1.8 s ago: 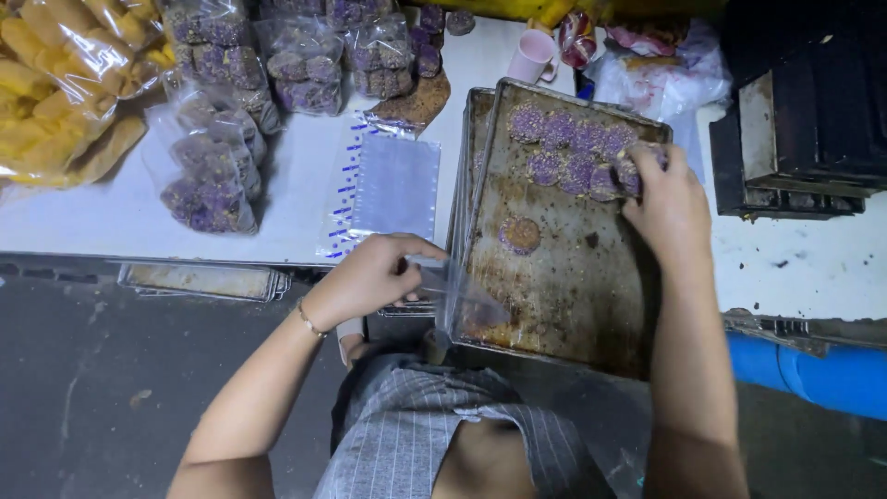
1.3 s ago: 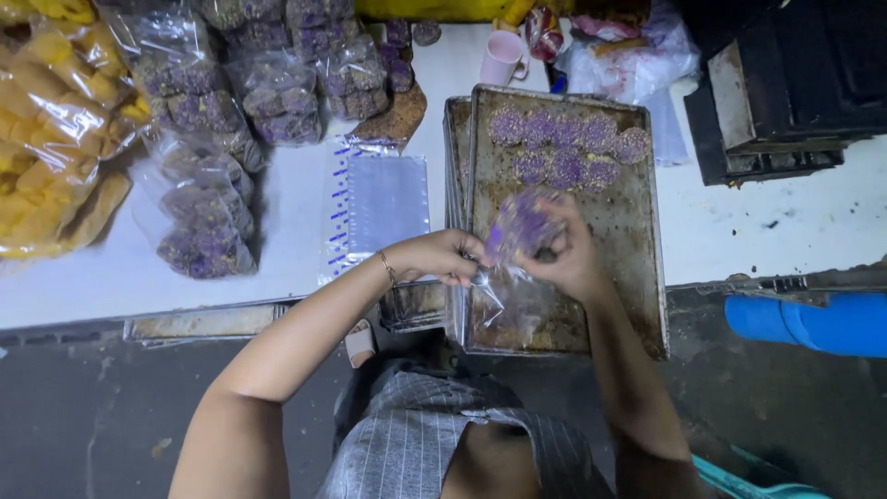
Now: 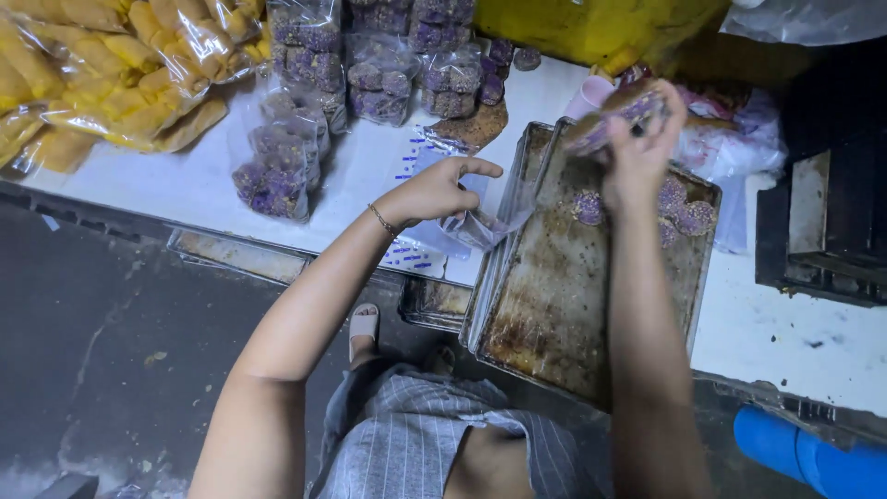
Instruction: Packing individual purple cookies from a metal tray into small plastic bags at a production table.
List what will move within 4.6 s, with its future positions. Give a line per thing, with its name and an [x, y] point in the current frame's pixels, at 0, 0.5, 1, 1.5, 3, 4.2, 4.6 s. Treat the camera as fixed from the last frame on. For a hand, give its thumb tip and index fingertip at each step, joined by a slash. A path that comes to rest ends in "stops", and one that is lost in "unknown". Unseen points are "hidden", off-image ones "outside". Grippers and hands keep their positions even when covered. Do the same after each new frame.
clear plastic cookie bag: [482, 227] [449, 194] [422, 154] [373, 116] stops
clear plastic cookie bag: hidden hidden hidden hidden [437, 194] [405, 263] [415, 289]
stack of purple cookies: [613, 118] [457, 197] hidden hidden hidden hidden hidden
purple cookie with browned base: [588, 208] [588, 208] [588, 208] [588, 208] [563, 214] [562, 252] [562, 252]
left hand: [468, 198]/[499, 170] [445, 176]/[458, 160] [398, 142]/[403, 147] [455, 244]/[448, 233] [507, 192]/[491, 177] [381, 250]/[393, 249] [385, 270]/[399, 267]
right hand: [592, 128]/[632, 93] [458, 203]/[461, 187] [491, 204]/[476, 186] [560, 297]/[558, 285] [554, 213]/[553, 206] [587, 260]/[594, 245] [671, 244]/[671, 225]

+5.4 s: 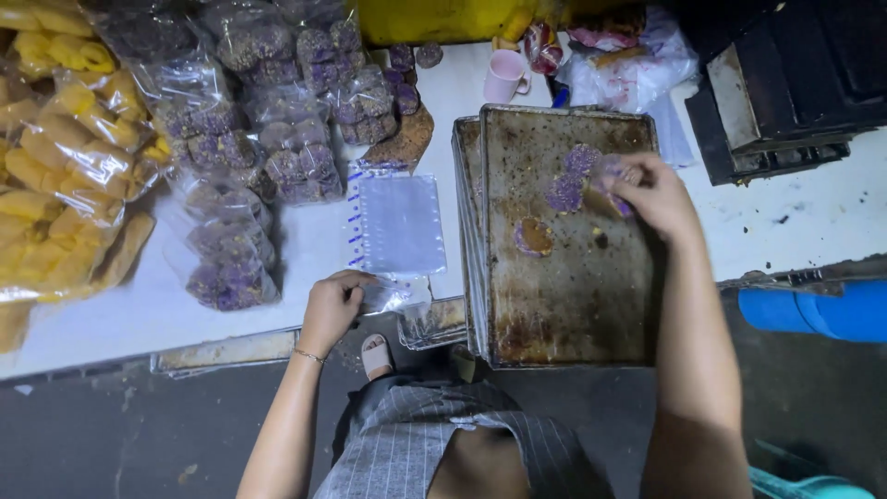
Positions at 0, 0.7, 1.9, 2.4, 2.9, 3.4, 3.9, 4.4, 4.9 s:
clear plastic cookie bag: [394, 295] [491, 316] [532, 273] [519, 248] [495, 228] [352, 223] [306, 206] stops
clear plastic cookie bag: hidden hidden hidden hidden hidden hidden hidden [410, 229] [405, 247]
metal baking tray: [572, 238] [572, 238] [572, 238] [572, 238] [572, 238] [572, 238] [603, 252] [784, 322] [725, 285]
stack of purple cookies: [611, 183] [538, 225] [542, 277] hidden hidden hidden hidden hidden hidden
pair of purple cookies: [572, 177] [572, 177] [589, 165] [519, 238] hidden hidden hidden hidden hidden
left hand: [361, 288]/[379, 283] [467, 265]/[488, 262] [531, 236]/[545, 201] [516, 200]/[532, 178] [489, 182]/[509, 190] [346, 220]/[354, 221] [418, 278]/[416, 279] [413, 266]/[419, 262] [389, 228]/[393, 227]
right hand: [601, 182]/[612, 165] [525, 246]/[557, 201] [582, 194]/[579, 139] [530, 243]/[512, 225] [538, 210]/[549, 191] [532, 325]/[528, 326] [587, 367]/[587, 378] [813, 446]/[860, 453] [718, 382]/[748, 399]

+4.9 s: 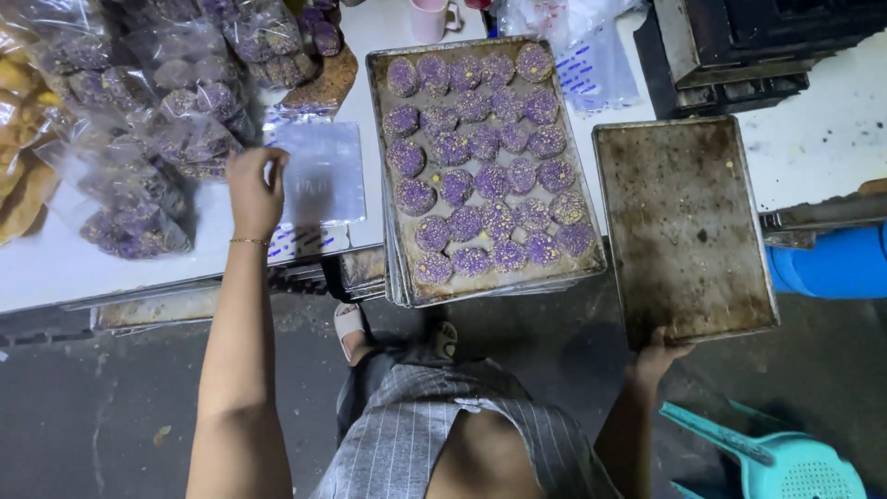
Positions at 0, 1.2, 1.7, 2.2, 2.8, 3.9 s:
clear plastic cookie bag: [308, 180] [291, 174] [397, 260] [357, 330] [367, 325] [397, 341]
metal baking tray: [683, 230] outside hidden hidden hidden hidden
stack of purple cookies: [559, 243] [559, 243] [559, 243] [559, 243] [561, 238] [503, 243]
left hand: [287, 159]/[290, 158] [279, 224]/[289, 220] [387, 245]/[398, 235] [326, 299]/[329, 305] [333, 313]/[344, 305] [357, 335]/[374, 323]
right hand: [663, 325]/[695, 343] outside [419, 267]/[420, 214] [394, 319]/[399, 313] [559, 251]/[565, 218] [494, 268]/[498, 232]

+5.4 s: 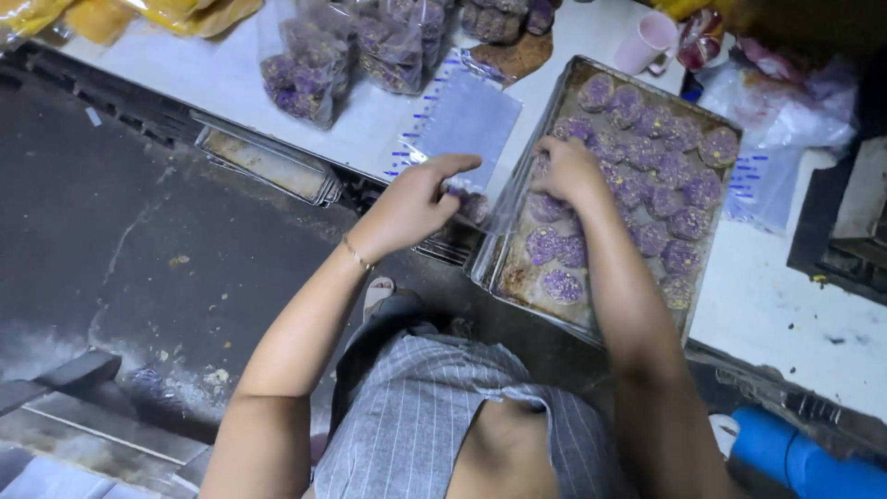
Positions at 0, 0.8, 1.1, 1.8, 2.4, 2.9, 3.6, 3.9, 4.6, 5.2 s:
clear plastic cookie bag: [475, 207] [449, 163] [444, 178] [452, 177] [444, 189] [394, 194] [455, 175] [453, 179] [423, 152] [371, 79]
stack of purple cookies: [471, 207] [447, 159] hidden hidden hidden hidden hidden hidden hidden hidden
stack of purple cookies: [543, 164] [555, 200] hidden hidden hidden hidden hidden hidden hidden hidden
stack of purple cookies: hidden hidden [539, 185] [546, 165] [509, 103] hidden hidden hidden hidden hidden
stack of purple cookies: hidden hidden hidden hidden hidden [517, 166] [525, 140] [516, 105] [383, 110] hidden
left hand: [450, 198]/[480, 164] [419, 146]/[457, 121] [431, 153]/[465, 131] [423, 156]/[456, 128] [423, 145]/[450, 121] [341, 171]/[383, 138] [415, 150]/[448, 128] [421, 153]/[451, 129] [398, 126]/[413, 121] [448, 131]/[445, 109]
right hand: [529, 191]/[534, 155] [531, 205]/[569, 181] [441, 165]/[448, 157] [534, 201]/[553, 161] [491, 137]/[518, 90] [416, 130]/[409, 110] [530, 189]/[539, 154] [515, 166]/[537, 117] [425, 147]/[428, 148] [552, 224]/[566, 208]

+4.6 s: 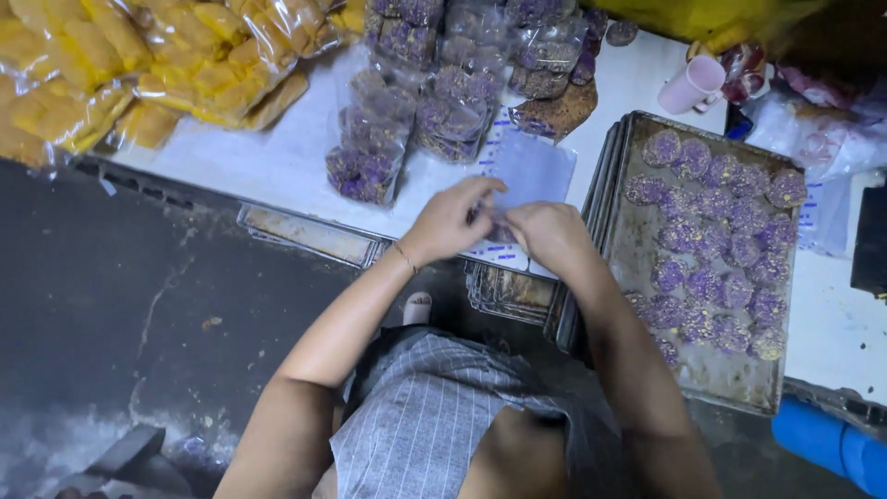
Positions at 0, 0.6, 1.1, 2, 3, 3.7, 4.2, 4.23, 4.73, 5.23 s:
clear plastic cookie bag: [499, 223] [435, 153] stops
clear plastic cookie bag: hidden hidden [530, 194] [621, 420] [560, 366] [557, 394] [590, 391] [594, 396] [620, 363] [594, 357]
stack of purple cookies: hidden hidden hidden [796, 364] [785, 356] [786, 359] [774, 359] [771, 358] [708, 350] hidden
left hand: [487, 212]/[501, 205] [522, 199]/[518, 178] [564, 238]/[552, 237] [607, 423]/[603, 422] [539, 350]/[549, 343] [534, 383]/[543, 371] [562, 380]/[584, 379] [567, 379]/[593, 381] [606, 364]/[630, 356] [639, 361]/[654, 354]
right hand: [511, 226]/[512, 225] [656, 296]/[671, 280] [581, 298]/[603, 259] [639, 375]/[632, 380] [744, 349]/[770, 333] [749, 350]/[783, 337] [730, 348]/[780, 341] [724, 349]/[778, 341] [656, 365]/[714, 341] [611, 342]/[598, 329]

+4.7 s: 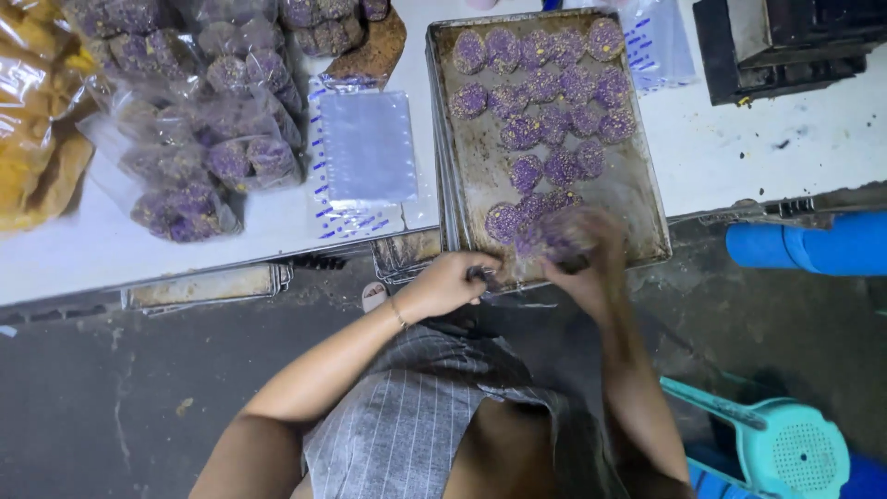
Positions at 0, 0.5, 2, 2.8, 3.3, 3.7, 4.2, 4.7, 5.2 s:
clear plastic cookie bag: [502, 281] [507, 279] [490, 243] [144, 105] [128, 66] stops
clear plastic cookie bag: hidden hidden hidden hidden [366, 141] [362, 145] [499, 309] [456, 319] [440, 302]
stack of purple cookies: [520, 218] [520, 218] [497, 225] hidden hidden hidden hidden hidden hidden
purple cookie: hidden hidden hidden hidden [526, 171] [526, 171] [526, 171] [516, 234] [516, 239]
left hand: [484, 290]/[507, 271] [510, 273]/[524, 260] [475, 254]/[477, 201] [119, 57]/[118, 57] [403, 207]/[401, 201] [369, 170]/[371, 159] [454, 286]/[475, 310] [424, 295]/[437, 279] [405, 278]/[422, 263]
right hand: [542, 266]/[576, 221] [532, 255]/[517, 248] [506, 245]/[499, 201] [455, 157]/[449, 152] [458, 200]/[454, 192] [380, 164]/[377, 161] [507, 235]/[505, 251] [517, 240]/[525, 230] [590, 175]/[587, 150]

